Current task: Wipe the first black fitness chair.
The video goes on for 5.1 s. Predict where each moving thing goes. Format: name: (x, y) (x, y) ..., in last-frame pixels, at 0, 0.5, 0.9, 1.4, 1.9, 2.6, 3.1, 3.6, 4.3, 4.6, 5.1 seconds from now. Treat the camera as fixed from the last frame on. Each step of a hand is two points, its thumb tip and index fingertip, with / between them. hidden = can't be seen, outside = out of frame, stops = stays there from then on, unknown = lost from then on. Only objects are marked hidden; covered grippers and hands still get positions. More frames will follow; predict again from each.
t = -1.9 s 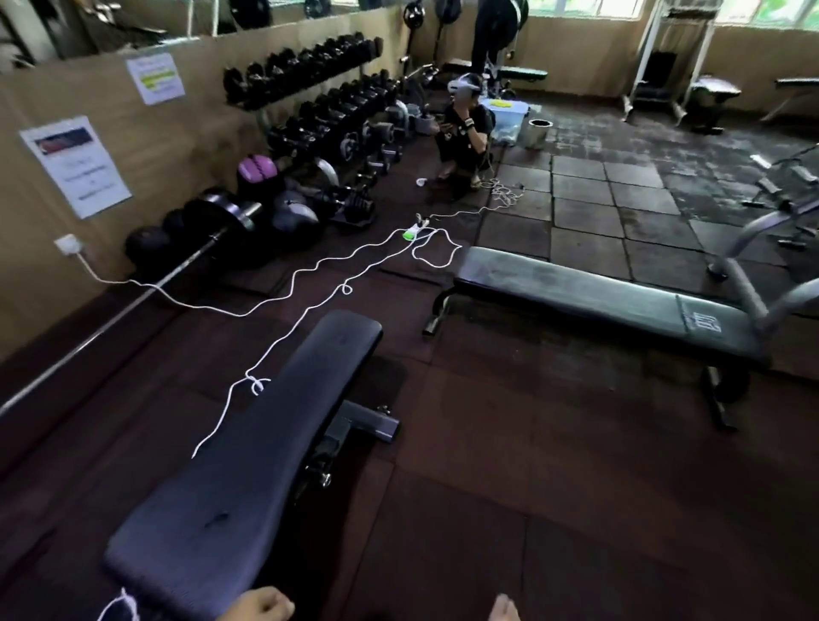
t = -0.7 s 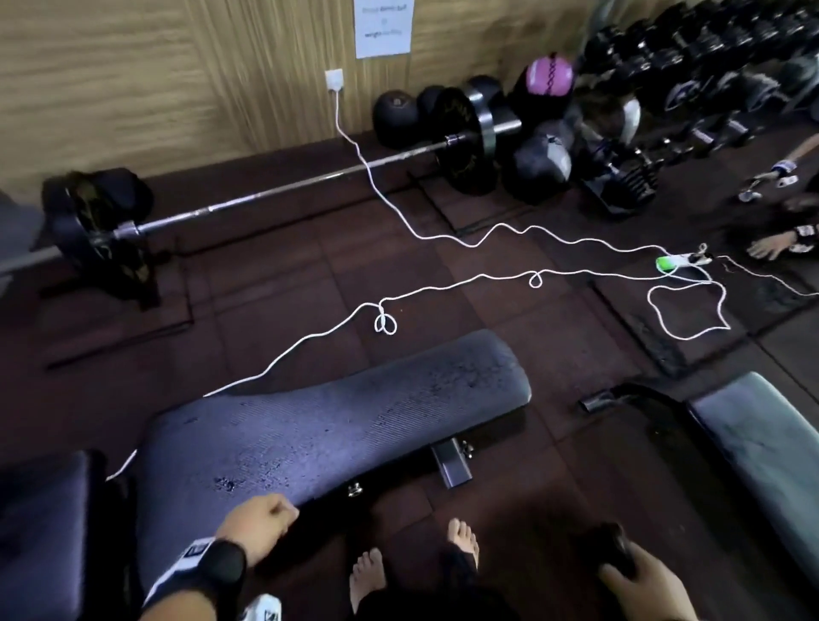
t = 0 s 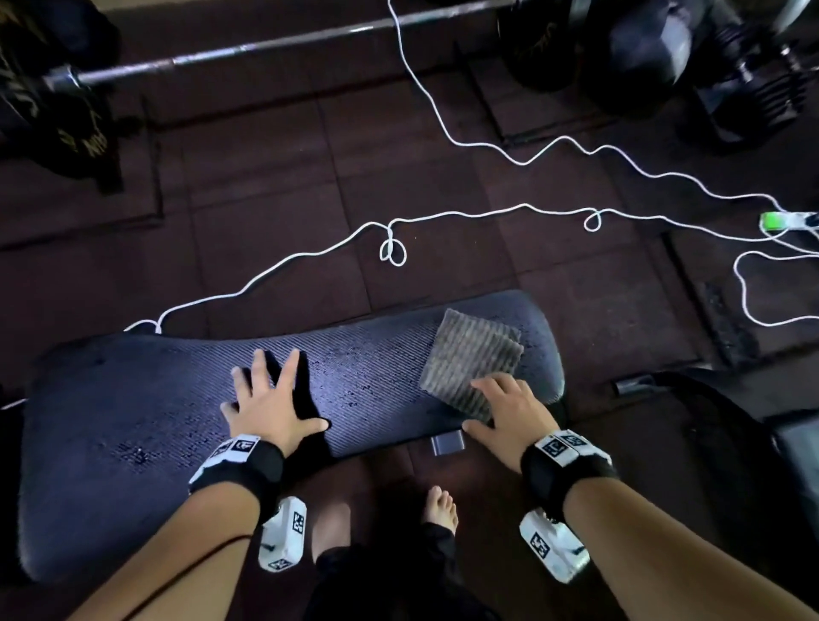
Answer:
gray-brown folded rag: (471, 362) (448, 393) (458, 359) (465, 352) (459, 343) (536, 348) (529, 370) (530, 362) (456, 339) (437, 357) (422, 348)
right hand: (465, 421)/(473, 379) (418, 410)/(429, 364) (427, 372)/(449, 330) (437, 362)/(458, 322) (433, 351)/(448, 309) (513, 341)/(552, 325) (502, 367)/(541, 347) (503, 354)/(547, 340) (402, 340)/(454, 312) (406, 365)/(423, 326) (393, 361)/(406, 320)

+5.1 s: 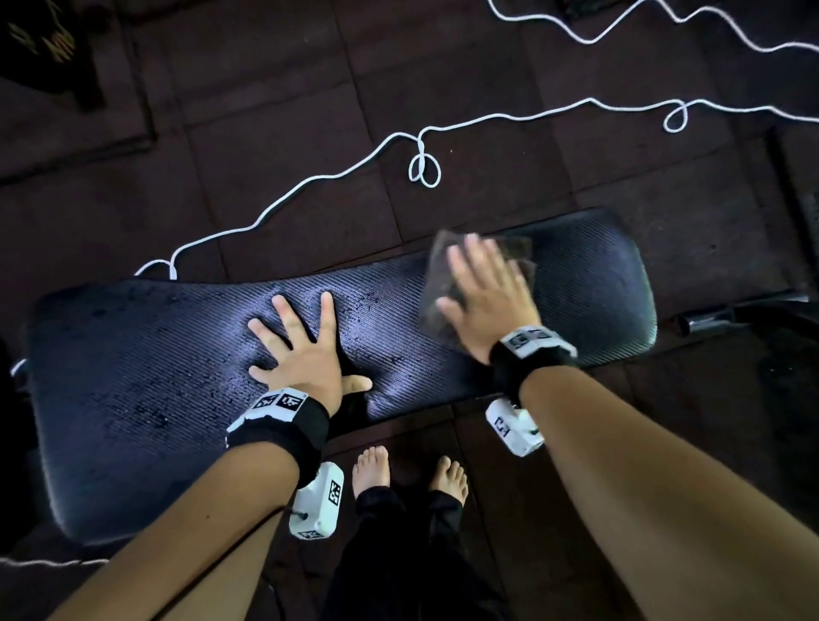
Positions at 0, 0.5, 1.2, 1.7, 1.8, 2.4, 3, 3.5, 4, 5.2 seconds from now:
gray-brown folded rag: (477, 288) (481, 278) (448, 333) (437, 364) (456, 365) (585, 327) (570, 260) (560, 283) (413, 355) (381, 308)
left hand: (378, 381)/(326, 293) (377, 382)/(326, 293) (377, 382)/(329, 293) (375, 385)/(329, 294) (375, 386)/(329, 295) (376, 386)/(331, 294) (378, 382)/(330, 294) (378, 380)/(328, 293) (307, 397)/(284, 313) (187, 420)/(131, 329)
right hand: (442, 305)/(456, 252) (448, 290)/(461, 241) (414, 342)/(432, 293) (403, 381)/(415, 328) (435, 384)/(442, 329) (541, 337)/(569, 295) (525, 256)/(558, 217) (514, 286)/(547, 240) (379, 381)/(381, 321) (338, 312)/(358, 267)

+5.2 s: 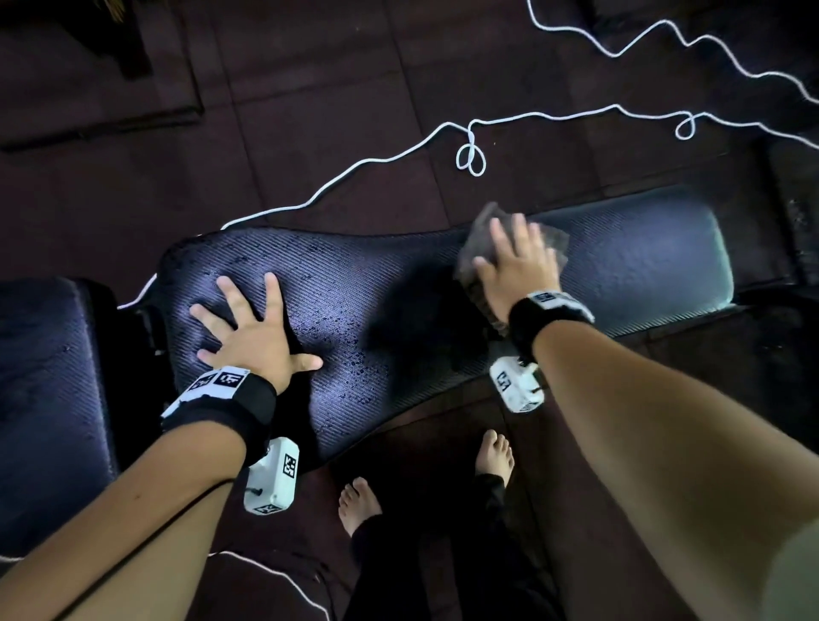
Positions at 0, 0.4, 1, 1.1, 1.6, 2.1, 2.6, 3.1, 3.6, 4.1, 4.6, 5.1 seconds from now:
gray-brown folded rag: (512, 262) (416, 298) (477, 275) (515, 294) (504, 340) (504, 340) (519, 307) (501, 268) (493, 263) (482, 278) (463, 318) (440, 310)
right hand: (470, 266)/(487, 225) (403, 312)/(403, 262) (440, 289)/(452, 245) (482, 299)/(507, 262) (472, 351)/(489, 307) (470, 355)/(488, 308) (484, 316)/(507, 274) (466, 272)/(491, 228) (463, 259)/(481, 222) (453, 284)/(468, 241) (433, 327)/(451, 282) (414, 319)/(433, 268)

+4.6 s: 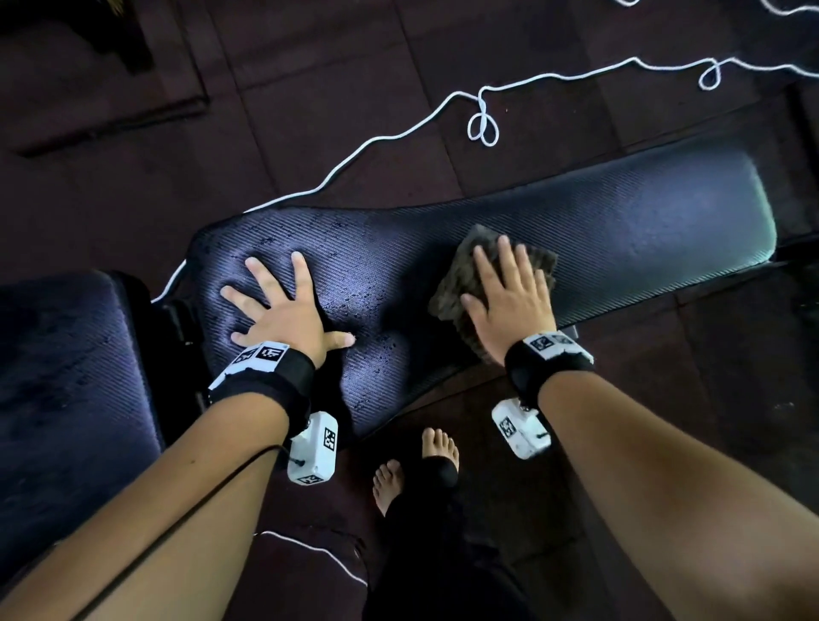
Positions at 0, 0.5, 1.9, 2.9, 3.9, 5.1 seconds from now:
gray-brown folded rag: (494, 287) (469, 280) (282, 307) (230, 259) (241, 270) (321, 336)
left hand: (357, 342)/(298, 254) (359, 341)/(299, 255) (139, 426)/(70, 322) (136, 428)/(62, 318) (140, 428)/(73, 321) (137, 431)/(75, 323)
right hand: (464, 298)/(479, 251) (444, 292)/(459, 238) (262, 345)/(238, 298) (198, 295)/(190, 246) (208, 297)/(204, 245) (289, 349)/(309, 295)

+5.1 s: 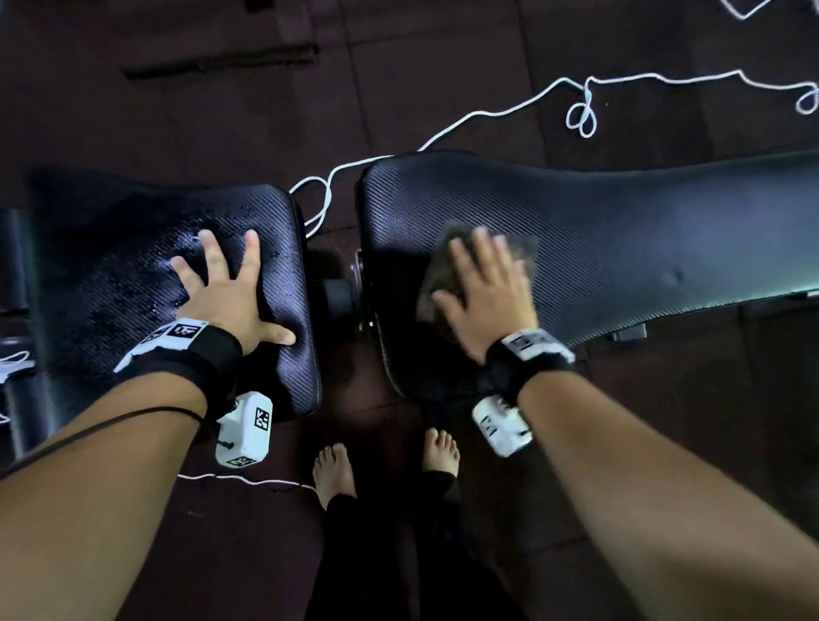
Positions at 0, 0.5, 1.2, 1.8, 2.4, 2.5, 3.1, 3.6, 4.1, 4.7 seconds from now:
gray-brown folded rag: (477, 282) (540, 296) (509, 338) (425, 367) (460, 345) (545, 305) (521, 247) (485, 211) (414, 206) (413, 324)
right hand: (446, 290)/(468, 242) (499, 303)/(527, 263) (465, 342)/(498, 303) (406, 402)/(401, 350) (427, 358)/(443, 306) (500, 307)/(534, 267) (469, 250)/(510, 210) (433, 225)/(469, 174) (364, 246)/(378, 181) (388, 377)/(376, 315)

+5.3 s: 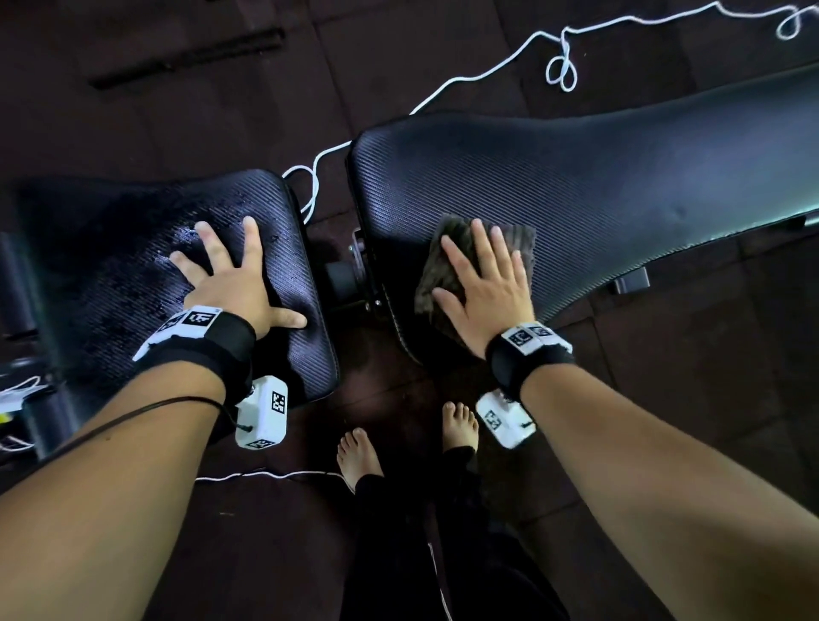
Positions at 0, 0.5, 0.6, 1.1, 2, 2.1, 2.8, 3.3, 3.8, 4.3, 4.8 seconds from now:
gray-brown folded rag: (476, 275) (523, 264) (496, 284) (525, 179) (258, 287) (258, 289) (223, 306) (193, 291) (194, 258) (236, 224) (181, 248)
left hand: (308, 328)/(255, 221) (309, 331)/(256, 222) (309, 330)/(255, 221) (306, 326)/(251, 220) (146, 388)/(81, 323) (151, 394)/(75, 321) (158, 388)/(78, 313) stops
right hand: (437, 292)/(450, 241) (474, 281)/(498, 234) (450, 302)/(472, 250) (482, 198)/(498, 150) (244, 320)/(234, 265) (245, 329)/(234, 273) (197, 354)/(193, 295) (176, 341)/(165, 278) (170, 312)/(165, 248) (208, 262)/(214, 202) (156, 286)/(145, 226)

